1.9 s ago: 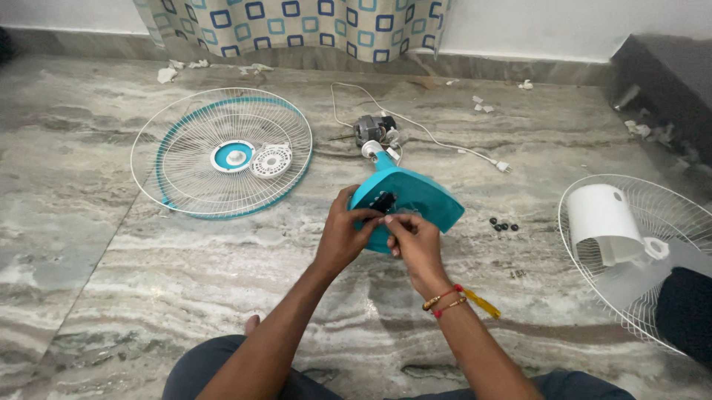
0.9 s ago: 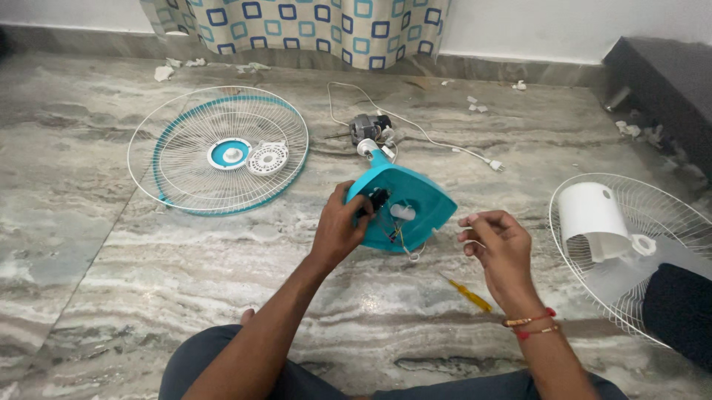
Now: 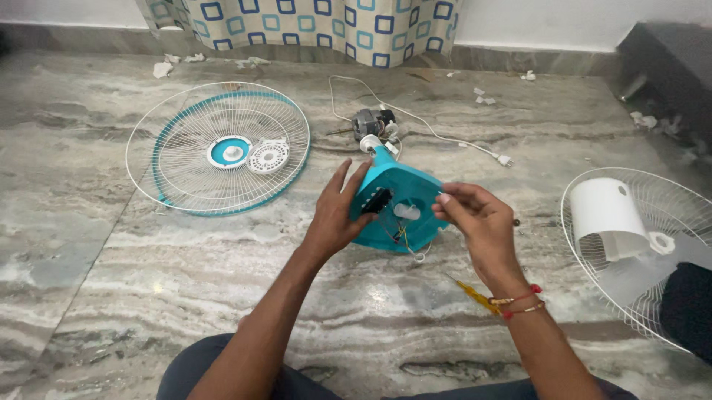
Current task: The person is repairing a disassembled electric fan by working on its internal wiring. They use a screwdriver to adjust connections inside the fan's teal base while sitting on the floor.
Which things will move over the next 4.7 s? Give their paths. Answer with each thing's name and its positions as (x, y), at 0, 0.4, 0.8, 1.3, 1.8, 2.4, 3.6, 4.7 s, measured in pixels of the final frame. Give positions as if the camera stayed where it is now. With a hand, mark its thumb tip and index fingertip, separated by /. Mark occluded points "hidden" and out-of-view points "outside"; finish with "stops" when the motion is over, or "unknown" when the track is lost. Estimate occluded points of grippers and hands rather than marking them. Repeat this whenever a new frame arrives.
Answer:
teal fan base with motor: (402, 207) (397, 202) (398, 202) (396, 202) (391, 203) (394, 205) (403, 206) (390, 184)
yellow screwdriver: (475, 294) (475, 294) (475, 294) (475, 294) (475, 294) (475, 294) (467, 224) (425, 176)
left hand: (374, 221)/(368, 160) (373, 218)/(367, 162) (374, 217)/(366, 160) (372, 217)/(366, 161) (372, 219)/(362, 163) (372, 216)/(363, 160) (373, 216)/(372, 156) (365, 189)/(363, 127)
right hand: (447, 199)/(444, 187) (403, 195)/(401, 191) (393, 195)/(393, 189) (389, 196)/(392, 188) (385, 193)/(393, 195) (438, 192)/(440, 195) (468, 236)/(473, 226) (420, 179)/(420, 165)

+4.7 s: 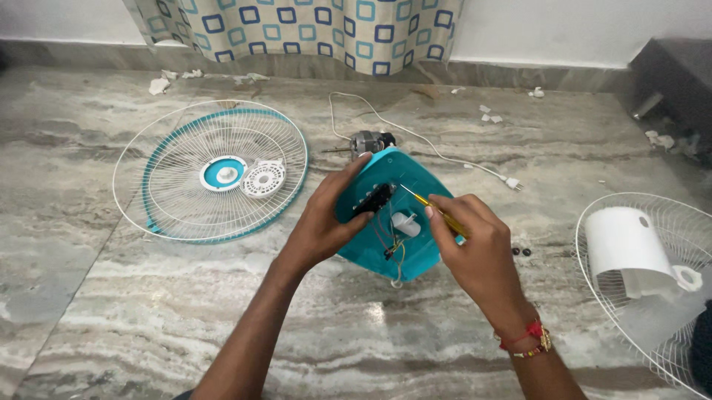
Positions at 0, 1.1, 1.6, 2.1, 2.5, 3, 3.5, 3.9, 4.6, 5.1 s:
yellow screwdriver: (436, 211) (432, 205) (424, 205) (423, 204) (421, 203) (419, 203) (410, 198) (401, 198) (414, 224) (410, 213)
left hand: (368, 219)/(366, 152) (368, 214)/(360, 152) (366, 210)/(360, 148) (366, 211)/(354, 146) (366, 211)/(358, 148) (367, 213)/(363, 153) (367, 213)/(365, 154) (366, 215)/(365, 156) (367, 218)/(367, 162) (368, 222)/(371, 167)
right hand: (430, 211)/(430, 195) (427, 215)/(427, 198) (423, 216)/(427, 200) (422, 216)/(423, 201) (423, 215)/(427, 201) (420, 217)/(423, 201) (419, 217)/(420, 198) (432, 224)/(419, 198) (419, 215)/(419, 224) (418, 227)/(426, 218)

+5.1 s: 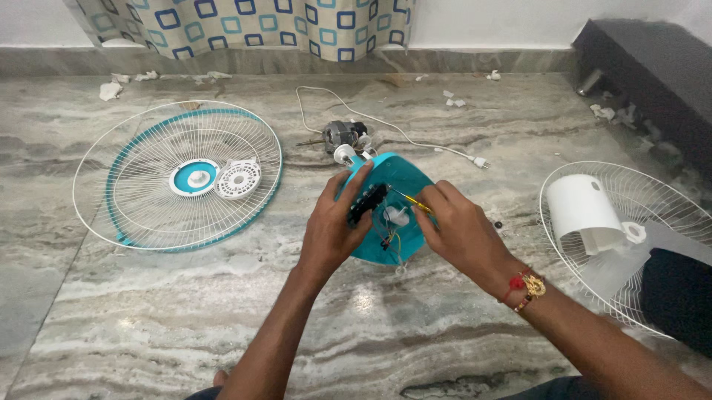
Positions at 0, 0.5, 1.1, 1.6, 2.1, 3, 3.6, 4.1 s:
yellow screwdriver: (416, 202) (405, 197) (419, 209) (414, 204) (429, 216) (417, 216) (409, 215) (403, 213)
left hand: (369, 215)/(369, 162) (368, 213)/(366, 159) (373, 219)/(376, 167) (370, 218)/(375, 167) (371, 217)/(375, 170) (371, 223)/(363, 171) (378, 226)/(362, 175) (379, 222)/(366, 182)
right hand: (418, 215)/(424, 206) (427, 215)/(422, 199) (420, 208)/(421, 209) (422, 219)/(429, 213) (417, 209)/(428, 217) (412, 226)/(426, 215) (407, 227)/(425, 227) (411, 227)/(427, 228)

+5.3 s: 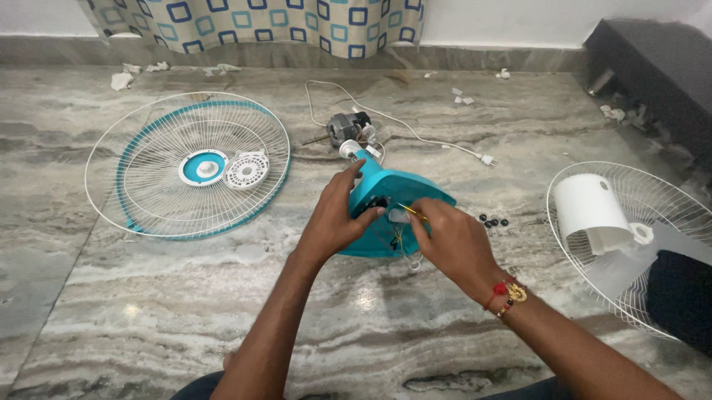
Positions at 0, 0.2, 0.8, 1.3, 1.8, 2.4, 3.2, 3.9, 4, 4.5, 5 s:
yellow screwdriver: (415, 212) (402, 208) (408, 210) (413, 223) (420, 218) (417, 217) (409, 218) (404, 209) (406, 209) (408, 207) (448, 243)
left hand: (383, 212)/(362, 158) (381, 216)/(366, 167) (380, 214)/(371, 171) (381, 214)/(369, 164) (376, 213)/(372, 162) (375, 212)/(374, 165) (374, 217)/(372, 169) (376, 213)/(374, 168) (377, 212)/(373, 166) (374, 214)/(373, 167) (373, 218)/(373, 160)
right hand: (412, 218)/(418, 211) (416, 221)/(419, 219) (407, 209)/(408, 218) (413, 226)/(418, 224) (415, 220)/(421, 211) (410, 220)/(416, 213) (405, 217)/(414, 217) (410, 210)/(410, 223) (409, 208)/(410, 222) (406, 215)/(417, 216) (445, 246)/(445, 233)

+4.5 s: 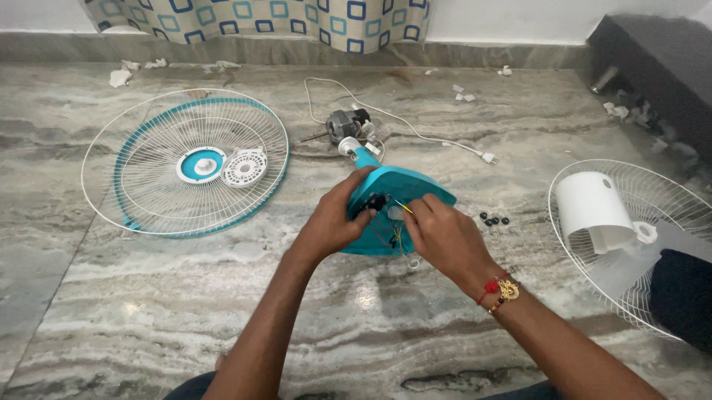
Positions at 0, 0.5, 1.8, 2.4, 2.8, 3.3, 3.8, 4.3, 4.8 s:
yellow screwdriver: (406, 208) (447, 245) (427, 215) (424, 212) (411, 204) (407, 210) (427, 211) (427, 219) (416, 208)
left hand: (372, 215)/(371, 167) (371, 219)/(370, 160) (348, 195)/(355, 182) (363, 192)/(363, 169) (363, 198)/(365, 174) (365, 195)/(368, 169) (359, 192)/(364, 171) (361, 186)/(372, 167) (362, 186)/(372, 168)
right hand: (404, 216)/(415, 217) (443, 248)/(443, 235) (420, 216)/(425, 207) (420, 216)/(424, 208) (426, 221)/(419, 205) (411, 214)/(413, 221) (433, 222)/(431, 219) (424, 224)/(428, 216) (421, 218)/(422, 206)

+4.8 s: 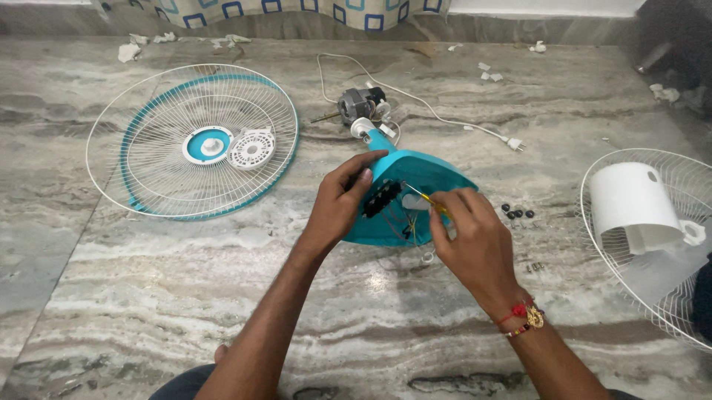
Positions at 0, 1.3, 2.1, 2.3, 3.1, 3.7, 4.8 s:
yellow screwdriver: (429, 200) (431, 204) (447, 218) (445, 215) (432, 203) (421, 197) (430, 211)
right hand: (434, 211)/(436, 198) (434, 208)/(435, 207) (446, 229)/(449, 219) (447, 222)/(446, 216) (433, 210)/(434, 199) (426, 212)/(427, 200) (439, 219)/(434, 220)

